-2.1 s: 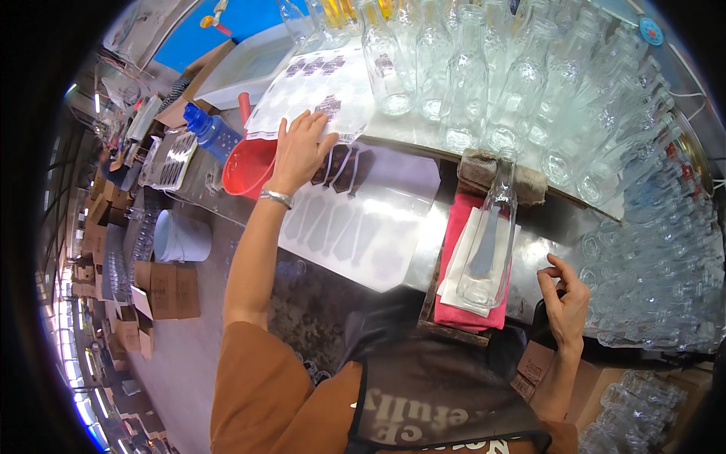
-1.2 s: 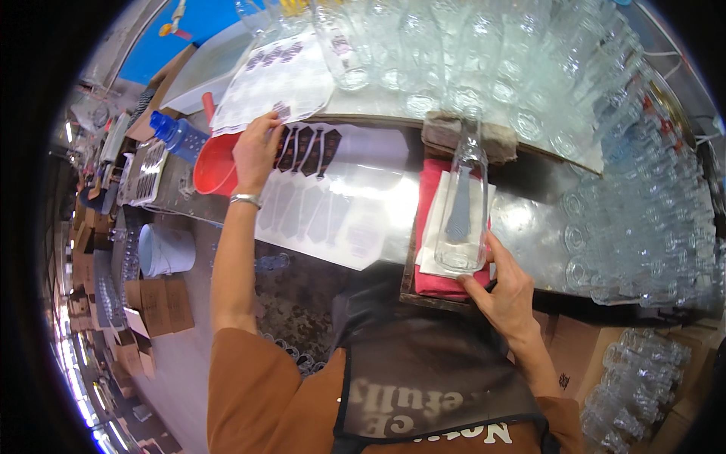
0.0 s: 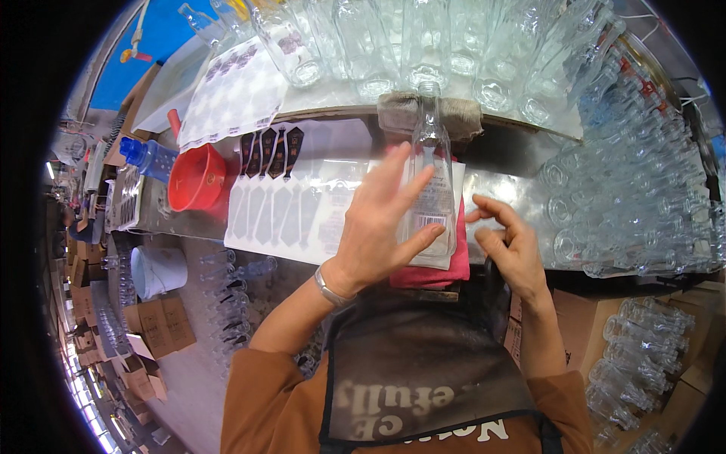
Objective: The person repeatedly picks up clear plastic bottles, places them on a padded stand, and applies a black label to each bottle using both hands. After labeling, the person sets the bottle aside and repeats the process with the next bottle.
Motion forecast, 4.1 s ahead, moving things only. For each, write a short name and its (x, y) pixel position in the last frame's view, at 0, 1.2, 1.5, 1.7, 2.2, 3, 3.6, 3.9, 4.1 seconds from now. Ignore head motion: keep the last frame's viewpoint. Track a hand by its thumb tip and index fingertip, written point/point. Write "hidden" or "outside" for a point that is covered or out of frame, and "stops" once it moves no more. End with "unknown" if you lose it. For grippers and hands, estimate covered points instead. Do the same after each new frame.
black scraper card: (490, 272) (473, 244) (476, 245) (473, 249) (473, 250) (454, 171) (424, 128) (461, 115) (420, 237)
clear barcode label: (431, 202) (433, 195) (432, 194) (431, 196) (432, 196) (432, 202) (439, 193) (434, 195) (429, 179)
left hand: (433, 224)/(432, 170) (428, 206)/(427, 159) (424, 212)/(424, 165) (427, 214)/(427, 167) unknown
right hand: (475, 231)/(473, 196) (444, 201)/(449, 178) (449, 202)/(450, 180) (444, 206)/(448, 181) (444, 207)/(448, 182) (463, 164)/(451, 139) (437, 144)/(440, 136) (445, 146)/(443, 135) (430, 230)/(420, 217)

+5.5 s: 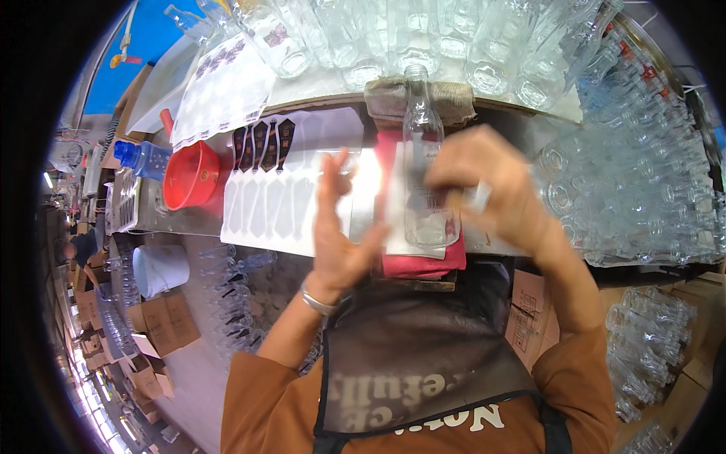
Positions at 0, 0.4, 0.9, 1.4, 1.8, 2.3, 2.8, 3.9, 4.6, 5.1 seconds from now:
clear bottle: (424, 165) (419, 167) (297, 257) (255, 269) (268, 259) hidden hidden hidden hidden hidden
clear bottle: hidden hidden hidden hidden hidden hidden hidden (417, 172) (425, 176) (433, 179)
black scraper card: (445, 193) (468, 269) (527, 226) (529, 159) (528, 160) (534, 180) (678, 162) (455, 242) (458, 265) (491, 273)
left hand: (385, 223)/(322, 154) (432, 88)/(406, 65) (266, 237)/(249, 174) (255, 268)/(245, 266) (265, 260)/(261, 259) (271, 259)/(261, 261) (193, 242)/(183, 234) (399, 193)/(390, 155) (417, 222)/(394, 168) (318, 223)/(296, 194)
right hand: (447, 192)/(436, 173) (455, 271)/(453, 254) (538, 233)/(537, 214) (550, 157)/(544, 138) (546, 157)/(541, 145) (546, 180)/(545, 162) (706, 110)/(685, 86) (430, 233)/(435, 192) (446, 228)/(453, 183) (493, 214)/(489, 187)

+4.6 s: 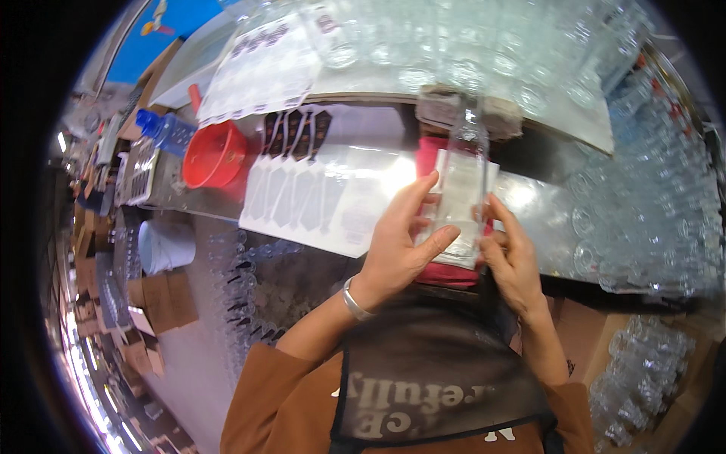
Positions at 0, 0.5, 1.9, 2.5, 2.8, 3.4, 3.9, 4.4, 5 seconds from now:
black scraper card: (485, 278) (516, 289) (492, 268) (503, 265) (494, 252) (494, 247) (504, 214) (514, 252) (496, 272)
black tie-shaped label: (305, 135) (305, 135) hidden (469, 190) (465, 198) (465, 196) (470, 197) (471, 197) (465, 194)
left hand: (455, 232)/(437, 176) (345, 222)/(326, 189) (383, 170)/(389, 165) (462, 216)/(464, 185) (463, 195)/(473, 147) (465, 198)/(474, 141) (465, 195)/(467, 141) (460, 218)/(436, 164) (452, 214)/(441, 165)
right hand: (479, 241)/(489, 198) (524, 232)/(522, 206) (473, 259)/(496, 196) (475, 261)/(495, 197) (471, 213)/(482, 173) (466, 218)/(485, 177) (481, 143)/(476, 159) (494, 200)/(477, 192) (477, 213)/(476, 190)

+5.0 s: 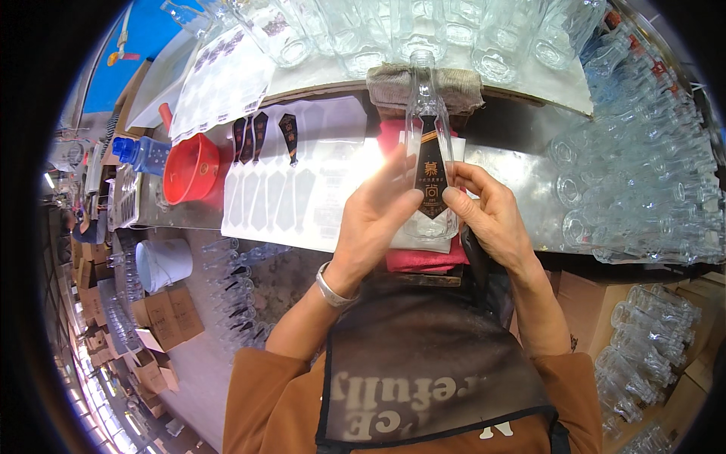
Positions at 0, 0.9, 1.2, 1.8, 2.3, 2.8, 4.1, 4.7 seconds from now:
black scraper card: (474, 252) (475, 249) (473, 248) (498, 209) (481, 173) (492, 173) (449, 82) (491, 175)
left hand: (418, 195)/(402, 146) (416, 195)/(403, 145) (417, 195)/(402, 145) (402, 154)/(393, 123) (429, 127)/(410, 110) (430, 127)/(413, 110) (433, 124)/(413, 110) (430, 102)/(416, 110)
right hand: (446, 192)/(446, 168) (447, 189)/(446, 169) (447, 190)/(446, 170) (477, 139)/(455, 146) (440, 105)/(444, 134) (469, 102)/(461, 121) (452, 78)/(437, 55) (476, 112)/(460, 126)

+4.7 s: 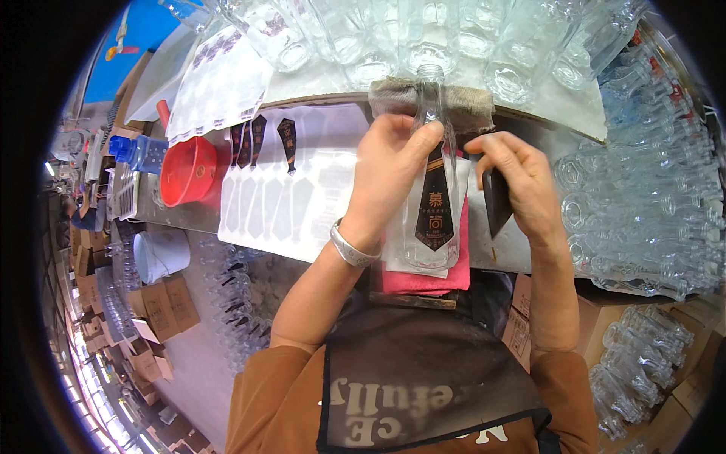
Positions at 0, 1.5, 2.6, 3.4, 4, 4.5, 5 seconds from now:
black scraper card: (496, 202) (464, 128) (455, 212) (497, 97) (484, 231) (476, 237) (524, 187)
left hand: (437, 120)/(422, 125) (419, 269)/(382, 176) (418, 265)/(377, 180) (392, 187)/(390, 154) (425, 114)/(421, 150) (416, 132)/(428, 150) (389, 143)/(400, 132)
right hand: (485, 135)/(467, 146) (469, 138)/(456, 109) (457, 236)/(444, 219) (511, 97)/(497, 76) (482, 160)/(466, 128) (472, 178)/(447, 132) (519, 148)/(505, 133)

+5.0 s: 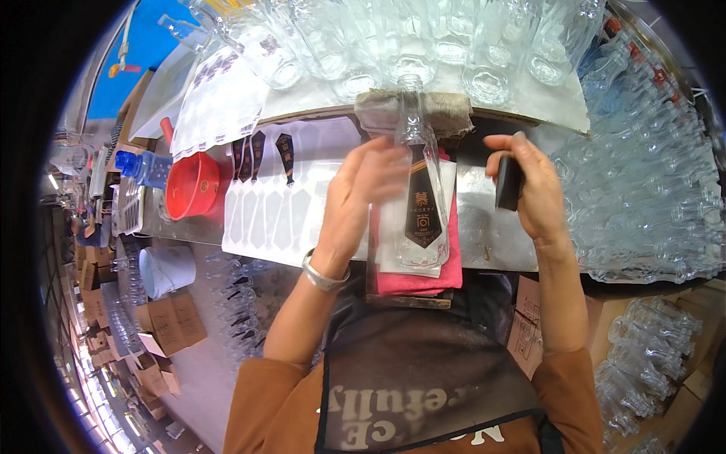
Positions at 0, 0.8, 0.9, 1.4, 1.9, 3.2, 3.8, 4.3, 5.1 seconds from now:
clear bottle: (421, 182) (424, 182) (420, 184) (416, 225) (422, 185) (418, 193) (410, 188) stops
black scraper card: (508, 184) (473, 157) (435, 273) (519, 243) (486, 250) hidden hidden hidden hidden
black tie-shaped label: (422, 202) (426, 201) (420, 203) (425, 270) (437, 198) (419, 198) stops
clear barcode label: hidden hidden hidden hidden hidden (206, 68) (225, 62) (212, 110) (220, 123)
left hand: (375, 151)/(387, 142) (374, 151)/(389, 143) (376, 139)/(396, 139) (431, 180)/(425, 148) (421, 256)/(381, 169) (420, 267)/(387, 201) (256, 65)/(239, 66) (258, 132)/(228, 100) (228, 141)/(220, 123)
right hand: (500, 147)/(486, 134) (465, 189)/(456, 172) (463, 273)/(451, 265) (539, 241)/(531, 210) (482, 196)/(457, 200) (460, 250)/(471, 221) (491, 206)/(497, 185) (488, 214)/(494, 192) (496, 230)/(501, 210)

